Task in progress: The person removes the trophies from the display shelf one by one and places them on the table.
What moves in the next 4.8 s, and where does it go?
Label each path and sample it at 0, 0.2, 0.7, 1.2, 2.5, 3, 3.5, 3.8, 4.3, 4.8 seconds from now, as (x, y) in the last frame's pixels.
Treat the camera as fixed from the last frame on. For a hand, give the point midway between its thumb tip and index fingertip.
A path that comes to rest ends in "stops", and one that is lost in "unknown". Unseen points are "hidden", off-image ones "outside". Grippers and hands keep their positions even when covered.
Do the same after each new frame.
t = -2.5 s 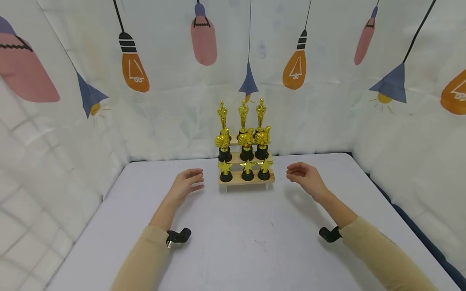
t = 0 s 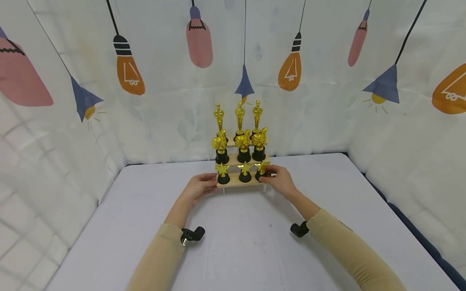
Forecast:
gold star trophy: (261, 171) (261, 171) (261, 171) (261, 173) (244, 191) (237, 197) (229, 201) (225, 202) (221, 201) (221, 201)
right hand: (255, 175) (255, 174) (256, 174) (256, 176) (237, 196) (231, 201) (222, 207) (219, 207) stops

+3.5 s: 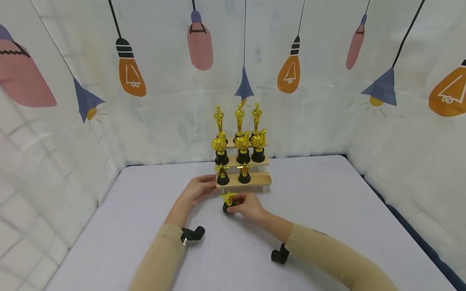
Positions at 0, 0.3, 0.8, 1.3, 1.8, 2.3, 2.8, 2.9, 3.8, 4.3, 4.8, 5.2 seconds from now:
gold star trophy: (244, 173) (244, 173) (244, 173) (244, 173) (244, 173) (244, 173) (244, 173) (244, 173) (244, 173) (244, 174) (243, 177) (244, 183)
right hand: (222, 207) (218, 207) (217, 207) (218, 207) (227, 202) (240, 185) (242, 176) (242, 176) (237, 177) (238, 179) (237, 182) (237, 188)

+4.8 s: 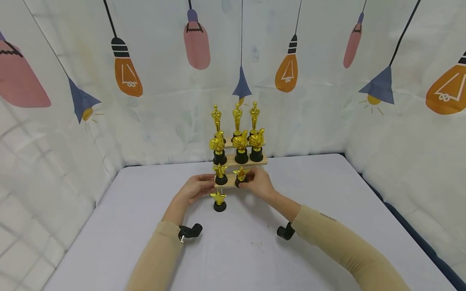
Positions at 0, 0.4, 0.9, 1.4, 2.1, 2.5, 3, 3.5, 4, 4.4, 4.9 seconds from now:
gold star trophy: (241, 177) (243, 182) (241, 191) (238, 196) (237, 200) stops
right hand: (235, 182) (236, 188) (234, 197) (231, 203) (230, 205) (233, 205) (240, 200) (243, 187) (235, 178) (227, 176) (220, 176)

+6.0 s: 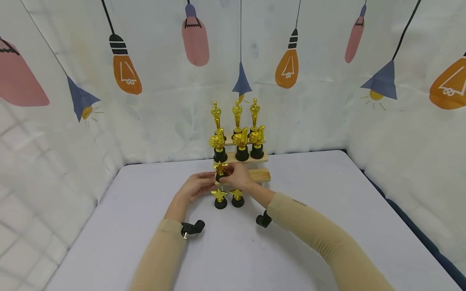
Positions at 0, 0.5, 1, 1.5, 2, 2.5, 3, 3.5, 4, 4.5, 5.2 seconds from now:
gold star trophy: (221, 171) (221, 173) (226, 172) (233, 173) (242, 176) (249, 177) (256, 181) (258, 186) (256, 192) stops
right hand: (214, 176) (214, 177) (219, 176) (226, 176) (236, 181) (243, 183) (250, 186) (253, 193) (250, 199) (247, 196) (252, 199)

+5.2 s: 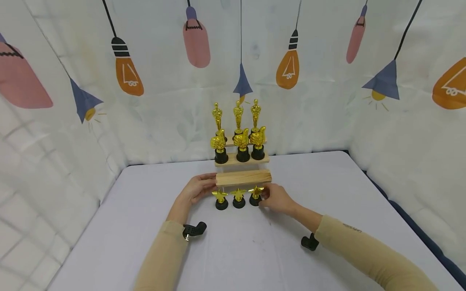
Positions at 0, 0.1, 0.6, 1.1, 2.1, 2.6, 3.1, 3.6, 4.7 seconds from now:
gold thumbs-up trophy: (258, 143) (258, 143) (258, 143) (258, 143) (258, 144) (258, 144) (258, 145) (258, 147) (256, 157)
right hand: (253, 200) (258, 199) (264, 171) (263, 151) (254, 148) (254, 149) (253, 150) (253, 151) (251, 163)

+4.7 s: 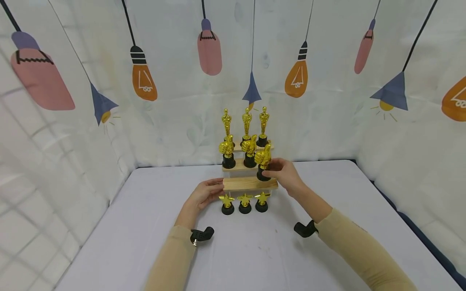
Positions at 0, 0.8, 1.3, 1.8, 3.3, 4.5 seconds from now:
gold thumbs-up trophy: (264, 162) (256, 176) (249, 184) (244, 193) (230, 215) (229, 212)
right hand: (259, 168) (250, 181) (244, 191) (238, 200) (225, 221) (225, 218)

